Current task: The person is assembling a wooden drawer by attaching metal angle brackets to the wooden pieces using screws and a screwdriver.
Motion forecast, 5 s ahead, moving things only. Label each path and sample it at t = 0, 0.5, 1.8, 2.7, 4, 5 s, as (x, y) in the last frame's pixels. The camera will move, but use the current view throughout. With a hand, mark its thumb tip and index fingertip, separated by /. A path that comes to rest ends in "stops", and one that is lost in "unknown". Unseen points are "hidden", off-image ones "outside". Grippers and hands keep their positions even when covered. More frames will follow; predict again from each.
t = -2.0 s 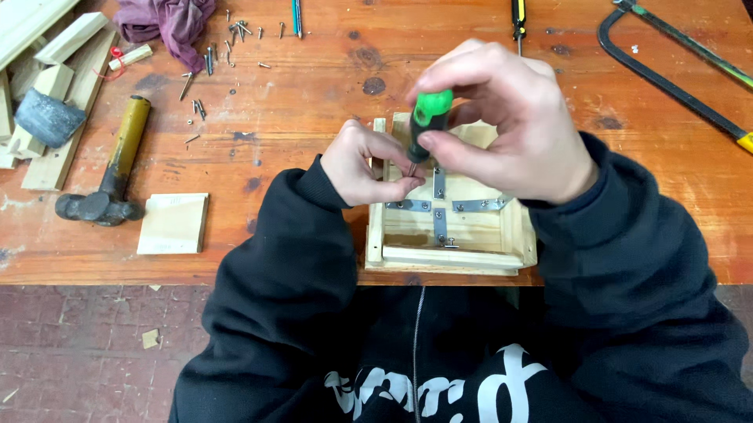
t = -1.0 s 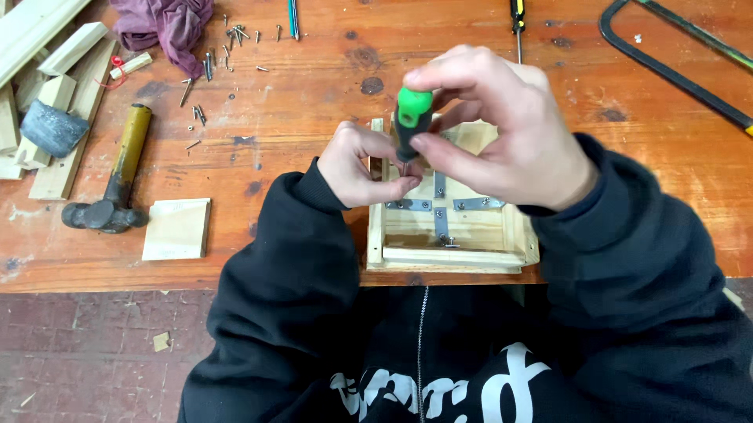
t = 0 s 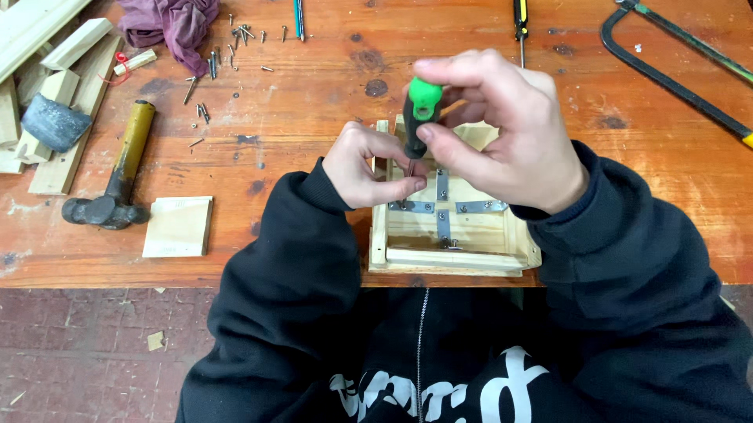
green and black screwdriver: (419, 122) (431, 120) (707, 99) (551, 218) (590, 259) (590, 259)
wooden drawer with metal brackets: (452, 211) (452, 211) (452, 211) (457, 205) (460, 200) (459, 177)
left hand: (426, 184)/(421, 176) (424, 183)/(419, 177) (376, 102)/(383, 93) (384, 205)/(372, 189) (385, 199)/(376, 182) (375, 204)/(360, 168)
right hand: (419, 129)/(423, 69) (403, 121)/(440, 78) (732, 114)/outside (535, 237)/(538, 232) (522, 224)/(530, 184) (532, 222)/(547, 179)

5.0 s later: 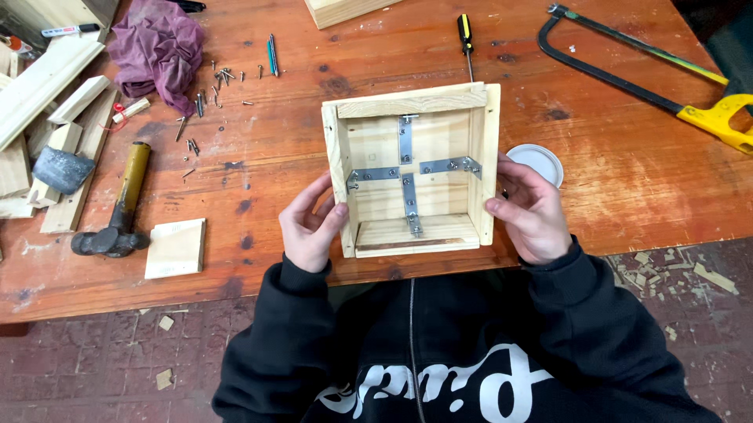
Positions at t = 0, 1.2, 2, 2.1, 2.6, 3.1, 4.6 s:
wooden drawer with metal brackets: (412, 170) (417, 163) (418, 166) (420, 163) (429, 157) (397, 153) (412, 168)
left hand: (346, 206)/(331, 175) (329, 184)/(333, 171) (348, 188)/(335, 169) (351, 189)/(336, 166) (366, 207)/(346, 173) (317, 177)/(308, 156) (342, 188)/(340, 172)
right hand: (487, 205)/(496, 166) (494, 169)/(490, 147) (494, 132)/(483, 124) (495, 122)/(482, 116) (498, 109)/(483, 106) (483, 144)/(468, 132) (502, 165)/(488, 148)

